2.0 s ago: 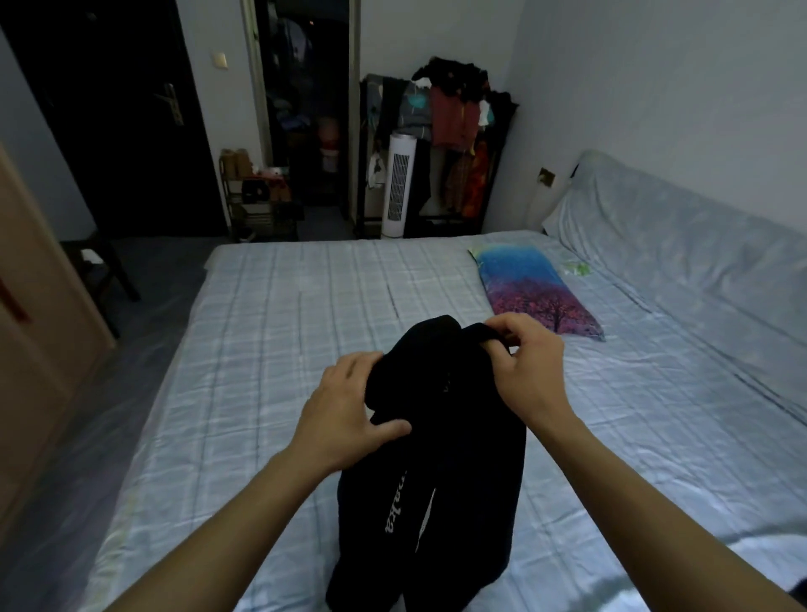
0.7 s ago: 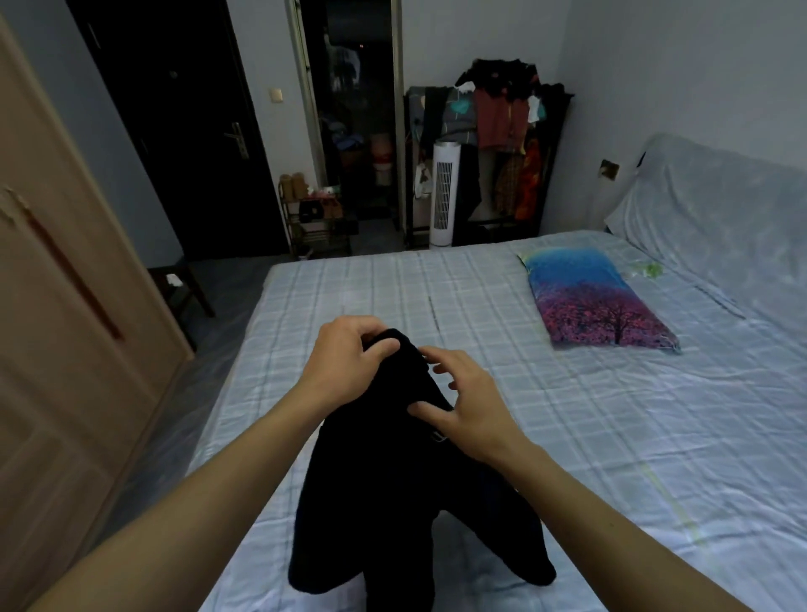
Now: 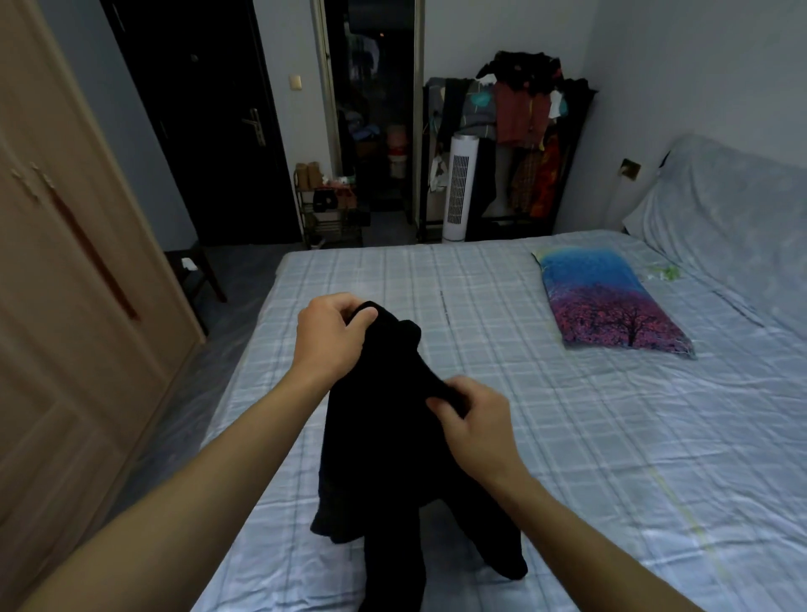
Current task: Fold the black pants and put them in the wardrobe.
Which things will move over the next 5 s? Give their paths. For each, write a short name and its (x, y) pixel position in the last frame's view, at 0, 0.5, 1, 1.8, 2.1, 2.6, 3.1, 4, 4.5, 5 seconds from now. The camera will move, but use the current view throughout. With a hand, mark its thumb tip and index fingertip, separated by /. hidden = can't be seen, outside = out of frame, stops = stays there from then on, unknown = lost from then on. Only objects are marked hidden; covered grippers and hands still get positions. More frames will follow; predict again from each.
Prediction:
black hoodie with white lettering: (393, 442) (437, 485) (423, 491) (356, 502) (356, 515) (356, 515) (356, 515) (365, 538) (370, 487) (387, 461)
left hand: (369, 308)/(375, 313) (442, 419)/(420, 383) (428, 370)/(425, 370) (230, 422)/(210, 406) (262, 426)/(247, 406) (309, 425)/(297, 410) (403, 451)/(399, 439) (421, 479)/(424, 474) (422, 385)/(421, 384) (428, 342)/(430, 340)
right hand: (432, 400)/(429, 401) (444, 307)/(447, 309) (457, 311)/(452, 316) (445, 425)/(447, 413) (414, 437)/(418, 423) (440, 429)/(442, 417) (471, 492)/(477, 486) (407, 510)/(430, 503) (408, 470)/(428, 484) (419, 449)/(434, 439)

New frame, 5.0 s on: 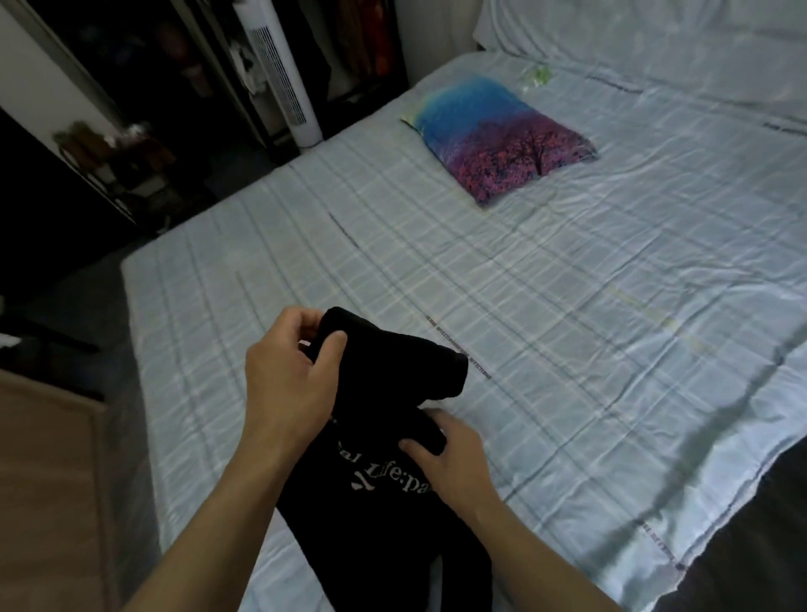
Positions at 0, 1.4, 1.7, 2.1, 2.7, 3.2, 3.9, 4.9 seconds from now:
black hoodie with white lettering: (372, 480) outside outside (614, 518) (518, 577) (500, 573) (550, 496) (560, 511)
left hand: (338, 327)/(338, 325) outside (226, 511)/(283, 452) (498, 427)/(484, 354) (272, 465)/(280, 434) (232, 567)/(251, 558) (287, 307)/(292, 292) (233, 540)/(218, 575)
right hand: (400, 442)/(411, 415) (439, 341)/(399, 356) (507, 252)/(514, 233) (621, 196)/(681, 143) (588, 337)/(622, 278) (563, 284)/(589, 291) (609, 217)/(609, 209) (549, 187)/(555, 193)

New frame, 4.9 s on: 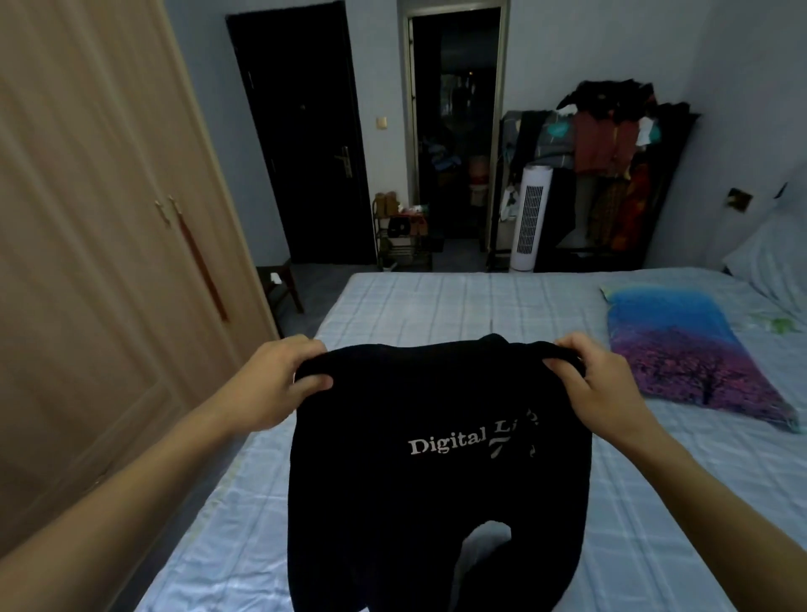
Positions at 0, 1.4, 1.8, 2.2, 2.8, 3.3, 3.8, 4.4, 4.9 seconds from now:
black hoodie with white lettering: (429, 473) (390, 447) (388, 451) (391, 456) (383, 448) (375, 470) (387, 483) (407, 489) (410, 492)
left hand: (326, 379)/(319, 379) (314, 378)/(314, 373) (337, 409)/(334, 401) (358, 400)/(354, 404) (363, 384)/(363, 383) (324, 448)/(332, 450) (352, 431)/(356, 424) (366, 444)/(368, 437) (364, 442)/(366, 435)
right hand: (549, 356)/(548, 360) (466, 377)/(458, 367) (432, 400)/(434, 392) (433, 397)/(442, 415) (417, 388)/(424, 384) (425, 433)/(405, 438) (418, 455)/(438, 434) (463, 427)/(455, 418) (454, 440)/(477, 430)

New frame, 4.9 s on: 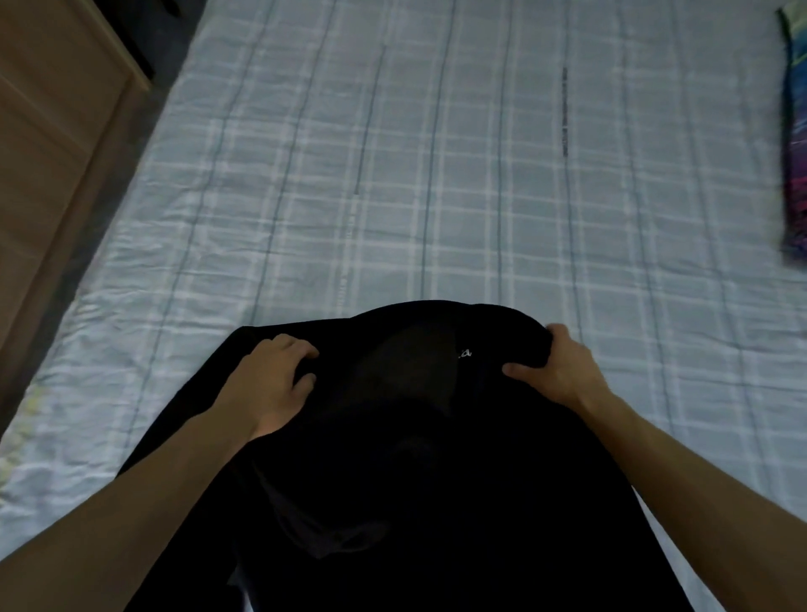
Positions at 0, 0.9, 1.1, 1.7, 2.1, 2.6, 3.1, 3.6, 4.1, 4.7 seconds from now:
black hoodie with white lettering: (416, 480) (431, 483) (424, 468) (400, 459) (401, 457) (402, 463) (412, 442) hidden hidden hidden
left hand: (313, 375)/(316, 351) (346, 374)/(349, 351) (329, 360)/(334, 336) (310, 375)/(301, 350) (295, 392)/(299, 352) (307, 376)/(302, 357) (289, 307)/(297, 296) unknown
right hand: (503, 367)/(543, 336) (581, 363)/(611, 315) (508, 336)/(523, 307) (433, 360)/(430, 321) (433, 351)/(426, 324) (449, 352)/(437, 338) (523, 302)/(505, 290) unknown

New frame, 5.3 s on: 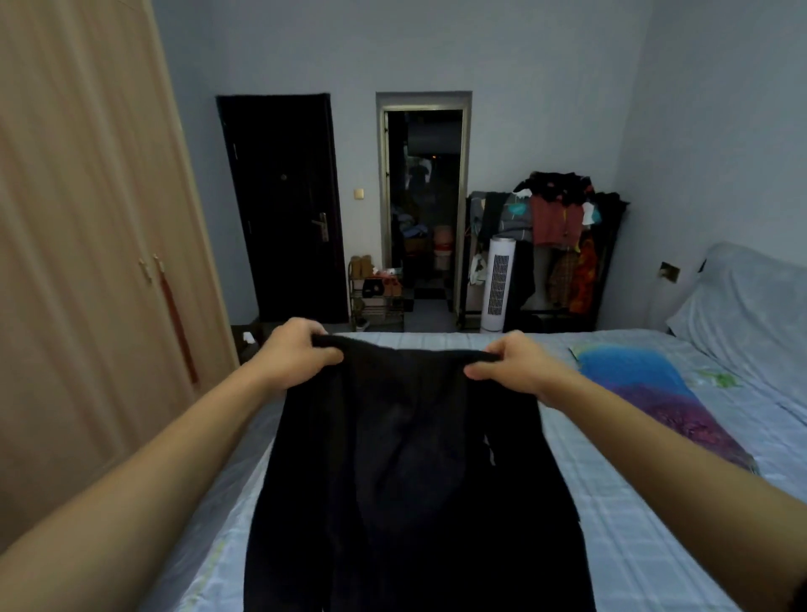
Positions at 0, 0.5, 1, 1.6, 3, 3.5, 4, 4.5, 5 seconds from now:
black hoodie with white lettering: (416, 480) (424, 462) (433, 476) (452, 484) (454, 464) (478, 485) (485, 460) (458, 345) (439, 490)
left hand: (342, 354)/(338, 356) (438, 346)/(422, 336) (414, 369)/(401, 301) (445, 374)/(458, 337) (336, 343)/(331, 305) (405, 376)/(410, 342) (419, 365)/(419, 347) (403, 317)/(400, 299) (382, 510)/(396, 479)
right hand: (465, 373)/(481, 381) (436, 332)/(430, 341) (447, 372)/(432, 348) (478, 389)/(477, 335) (528, 416)/(526, 402) (569, 423)/(568, 415) (551, 398)/(555, 398) (516, 319)/(513, 314) (511, 500)/(503, 492)

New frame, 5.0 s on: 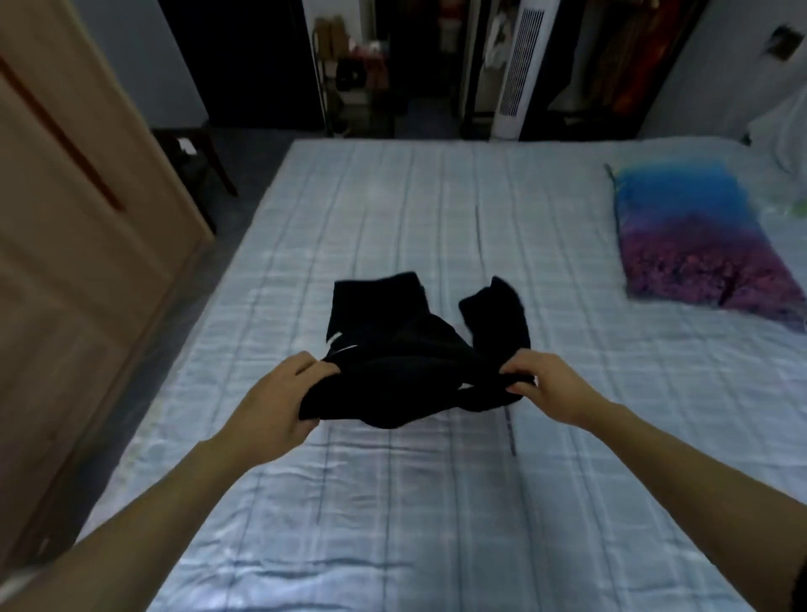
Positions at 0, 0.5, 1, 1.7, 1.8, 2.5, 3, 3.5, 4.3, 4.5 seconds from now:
black hoodie with white lettering: (416, 360) (416, 459) (417, 460) (417, 460) (417, 460) (434, 442) (433, 445) (430, 440) (496, 454) (506, 456)
left hand: (321, 412)/(341, 370) outside/(352, 572) (378, 468)/(377, 433) (422, 404)/(416, 382) (446, 397)/(443, 379) (504, 332)/(492, 326) (512, 335)/(502, 341) (492, 335)/(488, 333) (569, 371)/(571, 360) (583, 365)/(579, 355)
right hand: (514, 388)/(504, 376) (503, 551)/(489, 536) (413, 457)/(417, 423) (453, 400)/(450, 381) (475, 393)/(477, 372) (494, 348)/(516, 330) (522, 352)/(538, 347) (507, 338)/(517, 334) (573, 377)/(585, 375) (581, 367)/(587, 355)

